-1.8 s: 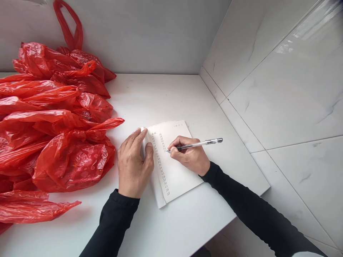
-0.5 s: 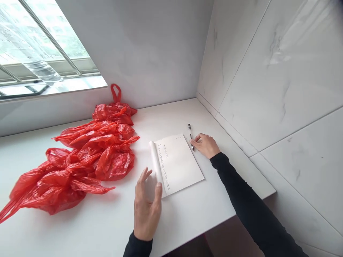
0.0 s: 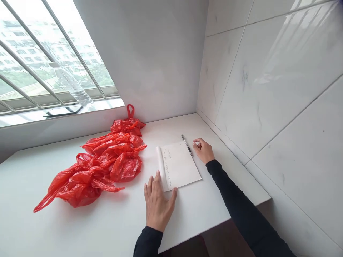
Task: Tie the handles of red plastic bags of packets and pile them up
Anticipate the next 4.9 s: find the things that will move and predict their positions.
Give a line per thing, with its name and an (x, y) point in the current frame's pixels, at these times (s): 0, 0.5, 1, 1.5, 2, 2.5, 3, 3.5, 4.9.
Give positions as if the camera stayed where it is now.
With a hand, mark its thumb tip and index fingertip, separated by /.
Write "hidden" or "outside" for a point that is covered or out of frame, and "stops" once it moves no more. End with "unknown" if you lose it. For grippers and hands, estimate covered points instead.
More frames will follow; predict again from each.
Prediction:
red plastic bag of packets: (126, 168) (126, 168) (127, 172) (132, 171) (138, 177) (140, 170) (133, 177) (135, 175) (130, 214)
red plastic bag of packets: (78, 188) (78, 188) (78, 188) (78, 188) (78, 188) (78, 188) (95, 168) (141, 146) (121, 169)
red plastic bag of packets: (117, 142) (117, 142) (117, 142) (117, 142) (117, 142) (117, 142) (118, 146) (142, 131) (113, 152)
red plastic bag of packets: (128, 126) (128, 126) (128, 126) (128, 126) (128, 126) (128, 126) (128, 126) (152, 124) (127, 141)
left hand: (172, 187)/(159, 171) (130, 191)/(123, 176) (111, 211)/(112, 196) (126, 183)/(129, 173) (116, 170)/(118, 169) (113, 168)/(113, 165) (97, 156)/(81, 156) (120, 135)/(122, 133) (116, 253)/(118, 254)
right hand: (195, 145)/(193, 144) (163, 178)/(158, 177) (132, 178)/(132, 163) (142, 170)/(142, 170) (149, 158)/(153, 162) (162, 149)/(163, 149) (144, 166)/(144, 161) (150, 159)/(149, 164) (152, 201)/(157, 205)

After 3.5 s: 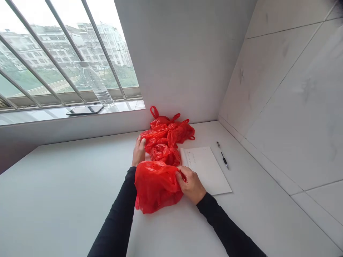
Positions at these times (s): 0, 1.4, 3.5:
red plastic bag of packets: (157, 186) outside outside
red plastic bag of packets: (163, 153) (164, 194) (164, 194)
red plastic bag of packets: (163, 135) (154, 170) (154, 170)
red plastic bag of packets: (174, 128) (174, 159) (174, 159)
left hand: (143, 139)/(144, 137) outside outside
right hand: (177, 172)/(175, 176) (205, 249)/(208, 253) (192, 230)/(189, 218)

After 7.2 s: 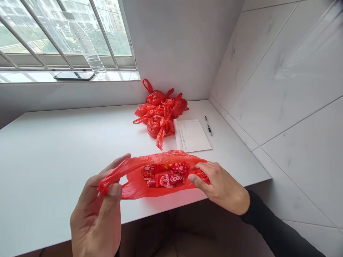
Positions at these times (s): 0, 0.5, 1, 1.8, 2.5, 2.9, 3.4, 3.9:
red plastic bag of packets: (161, 176) (164, 175) (164, 181) (159, 214) (165, 208) (160, 191) (157, 192) (162, 191)
left hand: (120, 180)/(123, 170) (112, 179)/(106, 156) (107, 181)/(114, 158) (152, 171)/(167, 179) (149, 189)/(161, 174) (127, 210)/(135, 186) (163, 197)/(168, 176) (165, 196)/(169, 176)
right hand: (190, 178)/(195, 178) (205, 166)/(205, 173) (199, 187)/(198, 192) (175, 184)/(168, 184) (162, 178)/(152, 173) (188, 160)/(188, 164) (173, 187)/(168, 184) (174, 185)/(169, 184)

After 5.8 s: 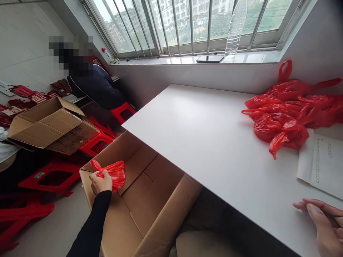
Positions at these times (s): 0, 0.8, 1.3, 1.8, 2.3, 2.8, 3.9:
red plastic bag of packets: (114, 175) (134, 173) (134, 173) hidden hidden hidden hidden
left hand: (111, 167)/(107, 167) (185, 198)/(186, 203) (244, 216)/(237, 218) outside outside outside outside

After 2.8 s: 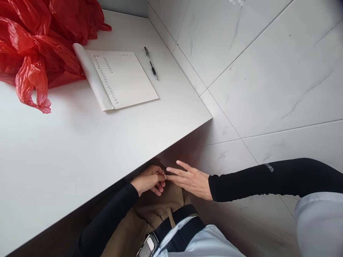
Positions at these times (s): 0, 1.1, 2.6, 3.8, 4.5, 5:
red plastic bag of packets: (29, 61) (29, 61) (29, 61) (29, 61) (58, 137) (67, 163)
left hand: (172, 177)/(166, 178) (174, 164)/(170, 168) (170, 165)/(172, 170) (111, 161)/(90, 128) (1, 163)/outside unknown
right hand: (187, 189)/(172, 182) (182, 182)/(172, 171) (173, 170)/(172, 170) (165, 153)/(159, 147) (115, 147)/(95, 140) (114, 135)/(110, 125)

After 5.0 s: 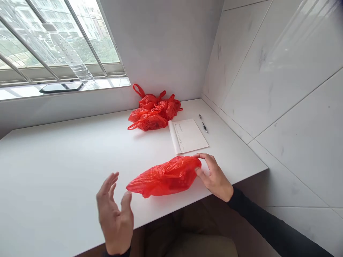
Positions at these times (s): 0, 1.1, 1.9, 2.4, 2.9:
red plastic bag of packets: (166, 177) (171, 179) (171, 180) (173, 177) (172, 182)
left hand: (129, 186)/(118, 175) (171, 201)/(168, 188) (160, 192)/(154, 174) (169, 183)/(151, 168) (161, 196)/(159, 191)
right hand: (195, 166)/(193, 160) (190, 182)/(183, 173) (193, 186)/(189, 173) (195, 183)/(188, 152) (189, 182)/(184, 184)

